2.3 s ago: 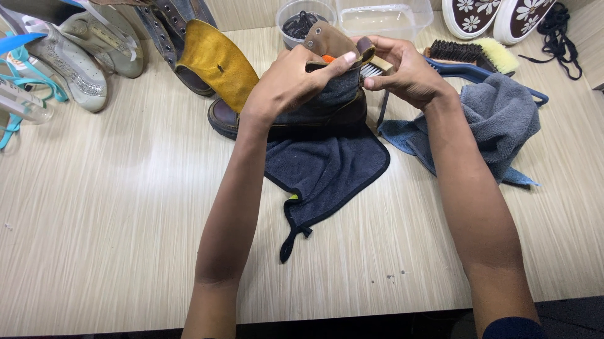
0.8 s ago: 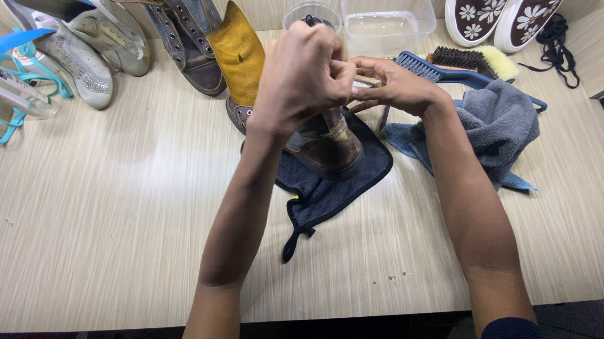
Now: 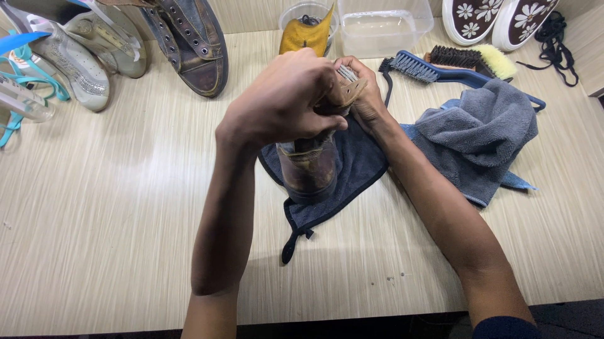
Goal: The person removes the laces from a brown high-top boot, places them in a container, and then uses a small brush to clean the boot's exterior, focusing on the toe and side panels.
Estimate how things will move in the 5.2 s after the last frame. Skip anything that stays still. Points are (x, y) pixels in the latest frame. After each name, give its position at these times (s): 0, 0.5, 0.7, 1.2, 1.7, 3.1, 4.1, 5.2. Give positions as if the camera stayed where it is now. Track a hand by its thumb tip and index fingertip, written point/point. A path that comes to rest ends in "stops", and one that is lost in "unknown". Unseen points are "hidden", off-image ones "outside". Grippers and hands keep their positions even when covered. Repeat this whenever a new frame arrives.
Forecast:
brown high-top boot: (309, 141) (327, 101) (324, 94) (304, 110) (305, 114) (299, 100) (298, 99) (283, 103)
small wooden brush with white bristles: (347, 73) (407, 57) (422, 58) (318, 73) (299, 73) (322, 79) (340, 82) hidden
left hand: (341, 128)/(309, 112) (323, 64)/(309, 63) (300, 46)/(290, 59) (299, 60)/(311, 56) (274, 81)/(284, 85) (277, 50)/(285, 42) (292, 49)/(298, 39) (393, 45)/(377, 24)
right hand: (330, 80)/(335, 72) (388, 44)/(393, 44) (411, 47)/(418, 35) (291, 104)/(314, 26) (305, 82)/(299, 46) (319, 97)/(309, 67) (334, 102)/(333, 70) (322, 124)/(328, 91)

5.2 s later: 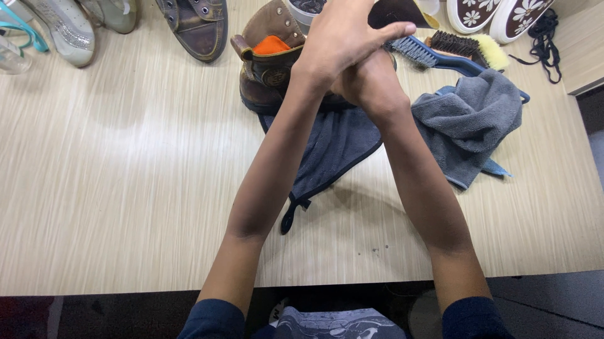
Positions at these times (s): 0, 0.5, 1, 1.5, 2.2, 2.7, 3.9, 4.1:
brown high-top boot: (288, 75) (313, 79) (320, 79) (319, 80) (321, 82) (323, 80) (323, 83) (320, 87)
small wooden brush with white bristles: hidden (356, 58) (372, 36) (361, 18) (354, 8) outside (349, 8) (329, 20)
left hand: (405, 24)/(390, 1) (307, 38)/(305, 19) (321, 24)/outside (320, 9)/(330, 17) outside/(330, 3) outside/(328, 9) stops
right hand: (325, 100)/(334, 67) (354, 84)/(354, 60) (369, 46)/(369, 33) (355, 34)/(373, 34) (367, 20)/(367, 2) (379, 5)/outside (333, 33)/outside (316, 49)/outside

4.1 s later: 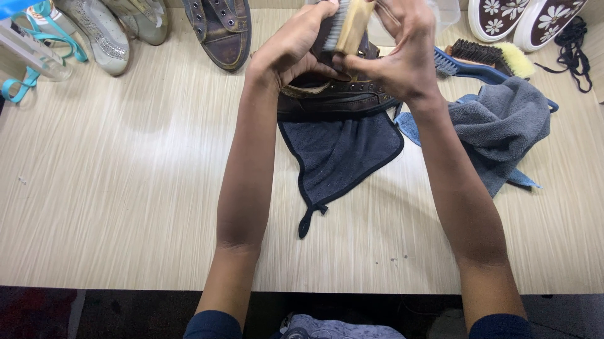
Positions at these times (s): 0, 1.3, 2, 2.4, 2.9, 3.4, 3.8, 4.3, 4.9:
brown high-top boot: (338, 91) (342, 85) (343, 82) (344, 82) (342, 82) (349, 80) (350, 81) (340, 81) (339, 84)
small wooden brush with white bristles: (348, 26) (363, 36) (394, 33) (397, 31) (400, 38) (385, 39) (398, 40) (393, 35) (381, 43)
left hand: (337, 4)/(347, 15) (348, 43)/(338, 13) (335, 40)/(344, 21) (336, 39)/(343, 11) (326, 42)/(337, 14) (323, 67)/(332, 54) (307, 68)/(314, 63) (306, 36)/(330, 46) (324, 61)/(335, 39)
right hand: (334, 55)/outside (362, 36)/(375, 32) (372, 37)/(398, 26) (375, 36)/(403, 20) (387, 41)/(410, 31) (380, 40)/(395, 31) (376, 48)/(397, 29) (383, 44)/(388, 30) (372, 41)/(383, 38)

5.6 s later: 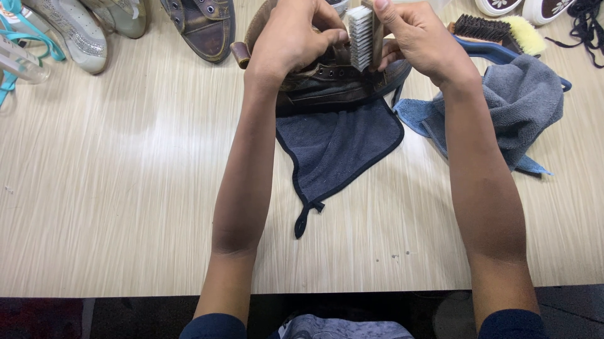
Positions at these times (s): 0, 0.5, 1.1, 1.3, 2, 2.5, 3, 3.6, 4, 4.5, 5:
small wooden brush with white bristles: (364, 38) (391, 26) (373, 9) (392, 34) (392, 65) (403, 42) (408, 45) (410, 25) (409, 12) (377, 46) (379, 39)
left hand: (347, 37)/(346, 38) (323, 50)/(301, 35) (329, 51)/(321, 22) (337, 63)/(324, 35) (312, 69)/(305, 63) (316, 61)/(303, 56) (315, 51)/(304, 51) (319, 31)/(311, 38) (324, 43)/(316, 43) (323, 57)/(323, 41) (310, 108)/(313, 52)
right hand: (375, 2)/(370, 44) (363, 40)/(385, 20) (369, 17)/(384, 1) (370, 54)/(388, 24) (390, 81)/(397, 44) (391, 63)/(410, 27) (397, 65)/(415, 32) (393, 47)/(423, 14) (385, 28)/outside (368, 60)/(384, 21) (377, 57)/(389, 17)

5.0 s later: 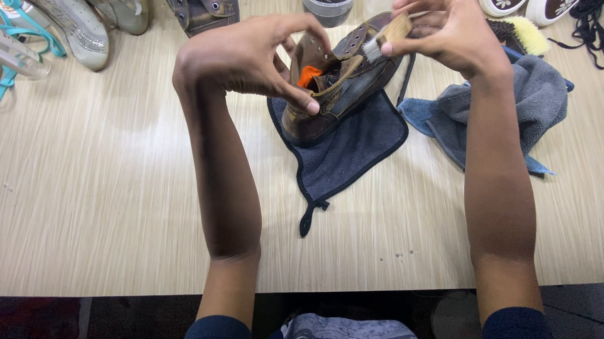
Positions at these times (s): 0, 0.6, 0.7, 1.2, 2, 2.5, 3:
brown high-top boot: (340, 83) (341, 73) (342, 71) (333, 67) stops
small wooden brush with white bristles: (387, 38) (399, 38) (413, 28) (417, 22) (404, 29) (394, 38) (394, 35)
left hand: (319, 106)/(322, 50) (343, 30)/(313, 45) (331, 23)/(311, 40) (259, 19)/(267, 28) (277, 38)/(264, 10) (300, 57)/(293, 46) outside/(303, 2)
right hand: (384, 56)/(397, 16) (388, 60)/(402, 24) (394, 50)/(419, 16) (397, 38)/outside (385, 53)/(407, 10) (376, 61)/(392, 23) (375, 55)/(398, 12)

